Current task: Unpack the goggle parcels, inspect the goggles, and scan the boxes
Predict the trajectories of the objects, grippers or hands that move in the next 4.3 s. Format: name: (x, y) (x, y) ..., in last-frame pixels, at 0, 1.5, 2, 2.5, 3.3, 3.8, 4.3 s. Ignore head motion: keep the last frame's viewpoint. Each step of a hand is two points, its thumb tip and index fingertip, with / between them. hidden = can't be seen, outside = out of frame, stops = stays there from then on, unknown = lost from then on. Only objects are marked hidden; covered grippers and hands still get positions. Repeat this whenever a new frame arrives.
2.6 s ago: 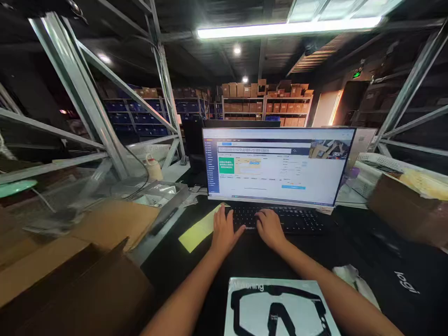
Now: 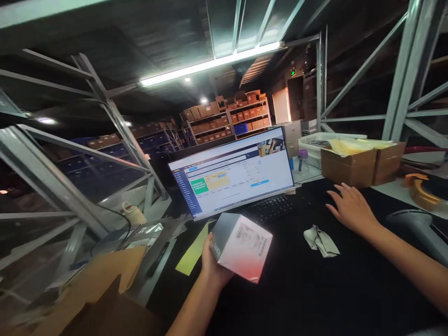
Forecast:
white goggle box: (242, 246) (255, 255) (250, 285) (263, 281) (265, 290) stops
black computer mouse: (334, 199) (318, 205) (318, 205) (318, 201) (315, 199) stops
left hand: (218, 231)/(231, 230) (219, 236)/(227, 235) (266, 304)/(276, 269) (272, 294)/(277, 269) (275, 308)/(277, 271) (276, 311)/(277, 270) (271, 311)/(277, 270)

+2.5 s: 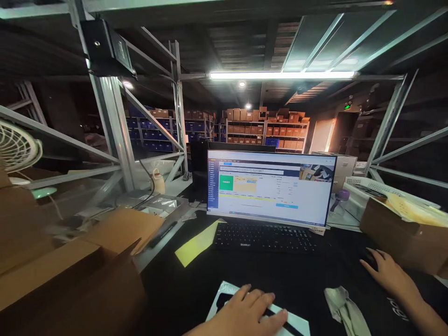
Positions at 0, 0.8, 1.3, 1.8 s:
white goggle box: (259, 315) (258, 329) (259, 330) (258, 333)
black computer mouse: (371, 259) (366, 255) stops

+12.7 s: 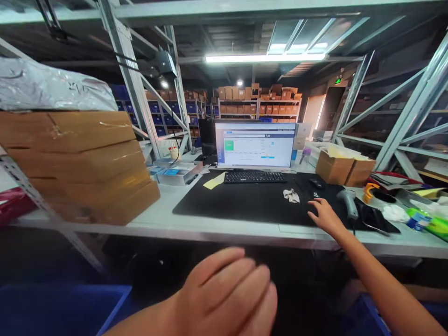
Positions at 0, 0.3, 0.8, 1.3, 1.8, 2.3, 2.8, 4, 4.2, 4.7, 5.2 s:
left hand: (254, 276)/(268, 272) (235, 202)/(238, 202) (240, 182)/(238, 178) (238, 180)/(236, 176) stops
right hand: (309, 211)/(307, 204) (310, 189)/(315, 183) (310, 184)/(311, 179) stops

